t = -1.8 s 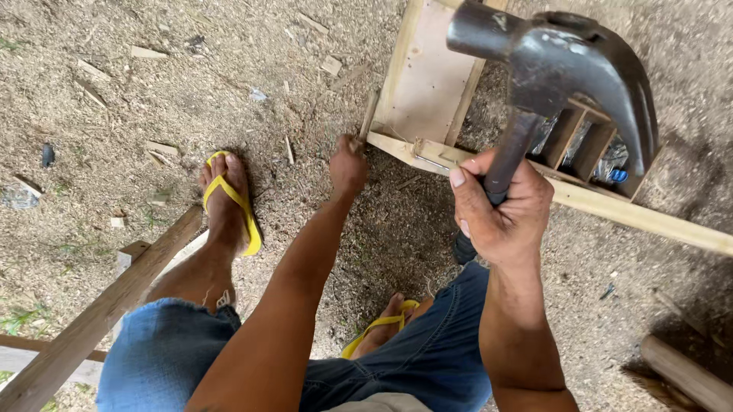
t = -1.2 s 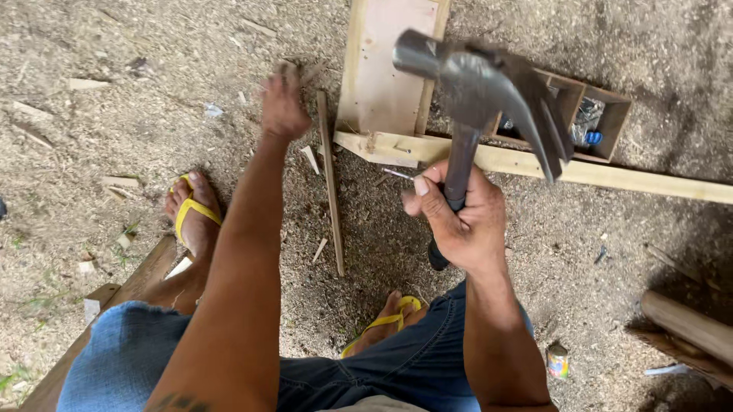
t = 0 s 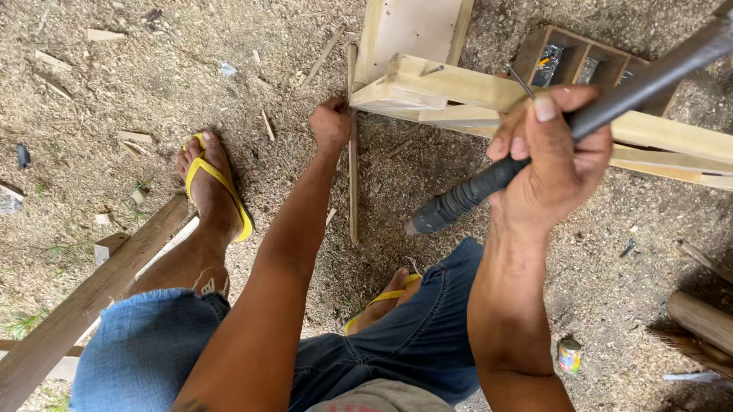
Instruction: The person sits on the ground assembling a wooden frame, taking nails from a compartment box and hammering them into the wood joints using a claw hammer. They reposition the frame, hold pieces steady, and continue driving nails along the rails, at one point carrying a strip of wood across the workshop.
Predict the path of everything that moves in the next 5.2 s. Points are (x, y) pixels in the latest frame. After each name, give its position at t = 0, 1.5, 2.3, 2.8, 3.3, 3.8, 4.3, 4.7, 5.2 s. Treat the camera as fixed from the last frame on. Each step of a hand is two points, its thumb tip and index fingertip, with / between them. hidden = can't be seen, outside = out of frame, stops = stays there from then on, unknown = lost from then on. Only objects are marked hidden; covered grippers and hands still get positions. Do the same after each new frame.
claw hammer: (624, 97) (488, 132) outside outside (489, 122) (475, 122) (476, 120) (487, 124) (461, 115)
long wooden frame with braces: (619, 140) (680, 159) (677, 165) outside (639, 155) (654, 158) (656, 154) (666, 156) (665, 155)
left hand: (352, 107)/(348, 102) (393, 98)/(395, 61) (404, 85)/(400, 56) (404, 83)/(400, 54) (381, 45)/(393, 36) (410, 75)/(405, 43) (412, 73)/(409, 43) (413, 74)/(409, 46) (394, 68)/(403, 47)
right hand: (543, 106)/(539, 115) (472, 174)/(489, 173) (607, 208)/(615, 211) (627, 201)/(630, 199) (484, 168)/(499, 148) (476, 164)/(490, 149) (482, 166)/(496, 151) (489, 164)/(506, 149) (457, 153)/(479, 130)

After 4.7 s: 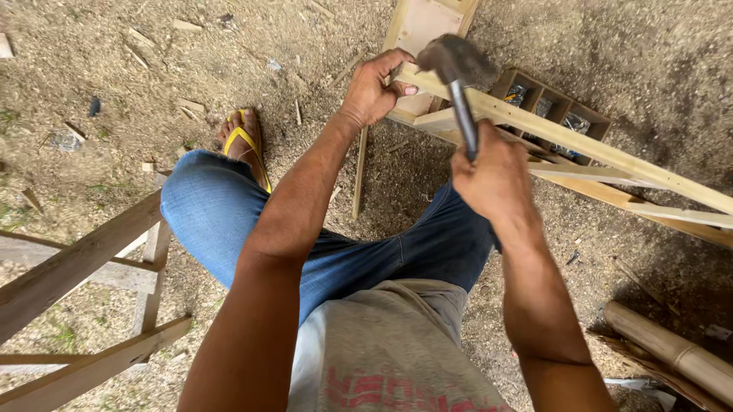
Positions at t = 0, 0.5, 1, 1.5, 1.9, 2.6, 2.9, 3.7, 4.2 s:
claw hammer: (465, 120) (448, 118) (450, 123) (460, 114) (610, 132) (517, 113) (632, 121) (447, 119) (482, 124)
long wooden frame with braces: (578, 157) (577, 154) (575, 154) (574, 154) (626, 175) (576, 156) (544, 141) (575, 154) (574, 154)
left hand: (416, 91)/(415, 70) (402, 84)/(411, 69) (411, 88)/(414, 65) (414, 87)/(414, 68) (413, 88)/(414, 66) (412, 90)/(414, 66) (414, 88)/(417, 65) (414, 92)/(393, 67) (416, 90)/(402, 65)
right hand: (464, 149)/(477, 139) (443, 146)/(460, 130) (449, 152)/(459, 143) (457, 145)/(465, 135) (520, 129)/(520, 123) (481, 141)/(489, 118) (584, 153)/(564, 143) (446, 145)/(455, 136) (472, 147)/(481, 133)

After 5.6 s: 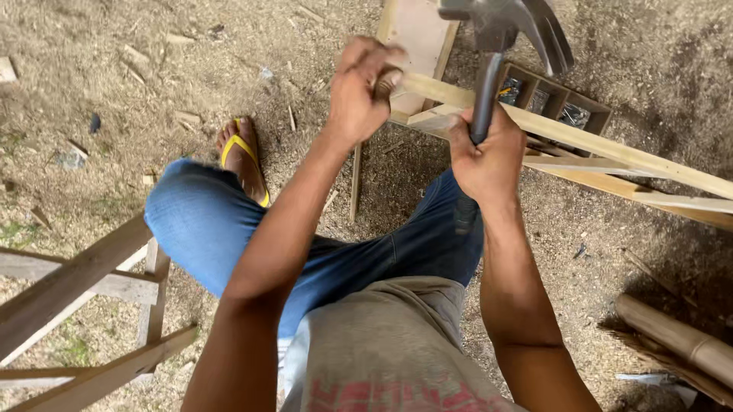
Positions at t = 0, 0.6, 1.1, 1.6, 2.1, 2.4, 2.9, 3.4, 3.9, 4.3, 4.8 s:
claw hammer: (486, 103) (463, 98) (444, 129) (525, 110) (560, 120) (519, 95) (469, 94) (450, 106) (551, 102) (456, 102) (442, 112)
long wooden frame with braces: (567, 149) (568, 152) (560, 150) (568, 150) (579, 151) (589, 153) (563, 148) (562, 148) (596, 156) (567, 148) (568, 149)
left hand: (396, 88)/(405, 66) (395, 66)/(415, 57) (387, 66)/(405, 66) (389, 72)/(408, 70) (390, 67)/(406, 73) (396, 72)/(410, 73) (398, 72)/(395, 67) (405, 91)/(373, 66) (403, 91)/(377, 68) (400, 82)/(384, 66) (404, 94)/(381, 68)
right hand: (454, 115)/(463, 120) (458, 104)/(451, 118) (450, 136)/(437, 160) (504, 136)/(483, 142) (526, 137)/(500, 148) (525, 138)/(508, 148) (470, 116)/(470, 132) (458, 126)/(457, 142) (575, 142)/(535, 155) (474, 136)/(473, 151) (440, 116)/(447, 133)

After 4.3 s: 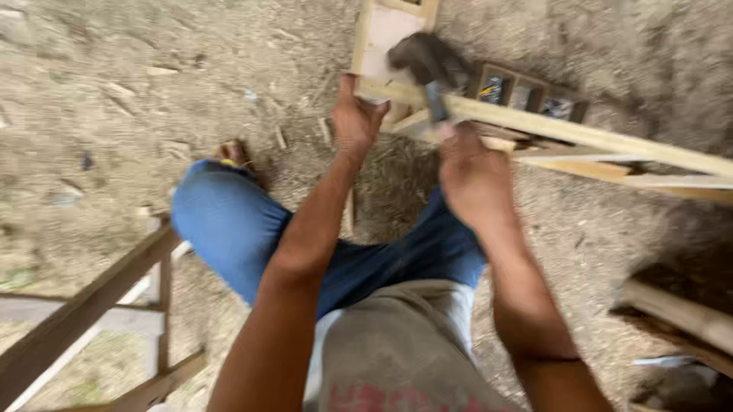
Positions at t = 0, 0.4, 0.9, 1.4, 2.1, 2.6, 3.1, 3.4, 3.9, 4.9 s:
claw hammer: (438, 109) (424, 120) (419, 117) (416, 120) (507, 118) (480, 138) (632, 161) (617, 139) (599, 158) (630, 168)
long wooden frame with braces: (555, 142) (556, 142) (554, 144) (555, 144) (553, 146) (573, 149) (595, 158) (570, 155) (621, 168) (597, 169)
left hand: (383, 93)/(366, 78) (389, 103)/(364, 80) (384, 109)/(357, 86) (387, 104)/(357, 79) (383, 101)/(355, 86) (381, 100)/(351, 70) (510, 132)/(507, 125) (548, 119)/(544, 117) (479, 145)/(474, 142) (502, 123)/(500, 123)
right hand: (459, 140)/(460, 155) (423, 124)/(432, 140) (422, 128)/(430, 140) (425, 137)/(434, 146) (469, 137)/(467, 132) (471, 149)/(481, 166) (612, 142)/(627, 148) (601, 132)/(603, 138) (588, 160)/(579, 165) (621, 155)/(614, 165)

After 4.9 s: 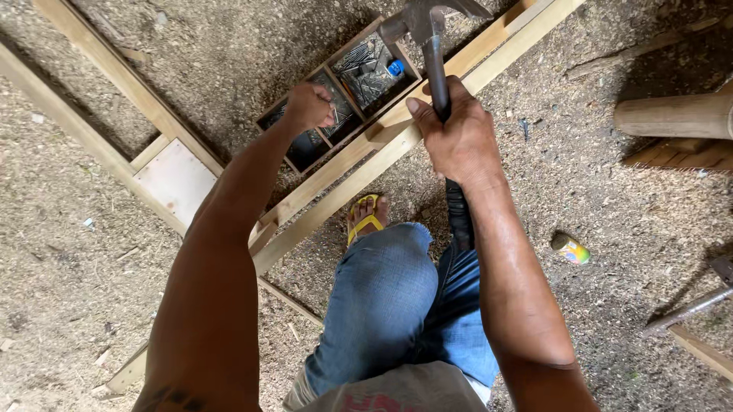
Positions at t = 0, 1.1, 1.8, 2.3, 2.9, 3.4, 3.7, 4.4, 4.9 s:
claw hammer: (440, 92) (442, 90) (443, 89) (435, 79) (579, 122) (730, 37) outside outside outside
long wooden frame with braces: (410, 128) (413, 132) (417, 131) (398, 121) (535, 7) stops
small bunch of nails: hidden hidden hidden (337, 70) (483, 119) (599, 97) (652, 45) hidden hidden
left hand: (335, 102)/(335, 102) (338, 94)/(336, 101) (346, 119)/(342, 124) (337, 70)/(344, 61) (492, 130)/(501, 97) (602, 112)/(610, 59) (617, 44)/(645, 15) outside outside
right hand: (410, 100)/(428, 96) (415, 101)/(432, 98) (419, 111)/(432, 105) (410, 98)/(425, 88) (523, 133)/(528, 129) (646, 68)/(647, 70) outside outside outside

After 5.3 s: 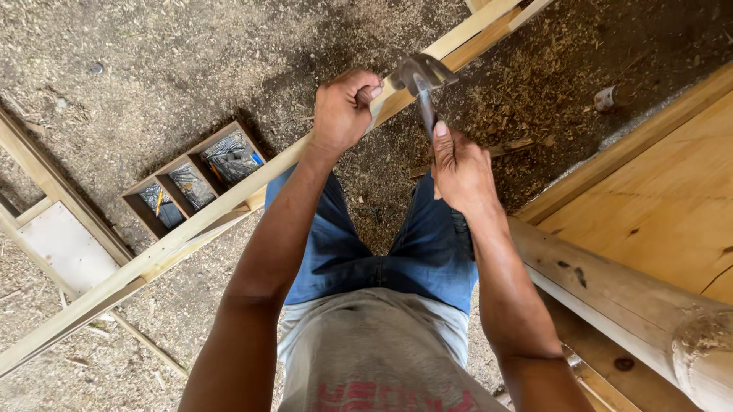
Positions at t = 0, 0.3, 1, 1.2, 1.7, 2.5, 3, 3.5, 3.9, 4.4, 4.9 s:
claw hammer: (429, 120) (485, 101) (419, 120) (517, 99) (429, 104) (431, 102) (434, 106) (434, 107) (436, 105) (631, 129) (638, 157)
long wooden frame with braces: (286, 162) (286, 162) (286, 162) (286, 162) (286, 162) (240, 196) (217, 210) (224, 207) (231, 199) stops
left hand: (369, 86)/(376, 84) (368, 89)/(378, 85) (369, 95)/(376, 89) (377, 95)/(378, 92) (377, 95)/(379, 83) (370, 113)/(355, 103) (366, 113)/(350, 101) (366, 113)/(353, 99) (368, 111)/(356, 99) (376, 112)/(360, 105) (376, 113)/(360, 105)
right hand: (439, 124)/(433, 157) (494, 123)/(474, 156) (435, 128)/(443, 147) (505, 146)/(488, 160) (435, 118)/(438, 140) (432, 107)/(429, 134) (437, 112)/(429, 141) (438, 115)/(429, 136) (438, 110)/(434, 150) (529, 147)/(504, 149) (546, 180)/(517, 177)

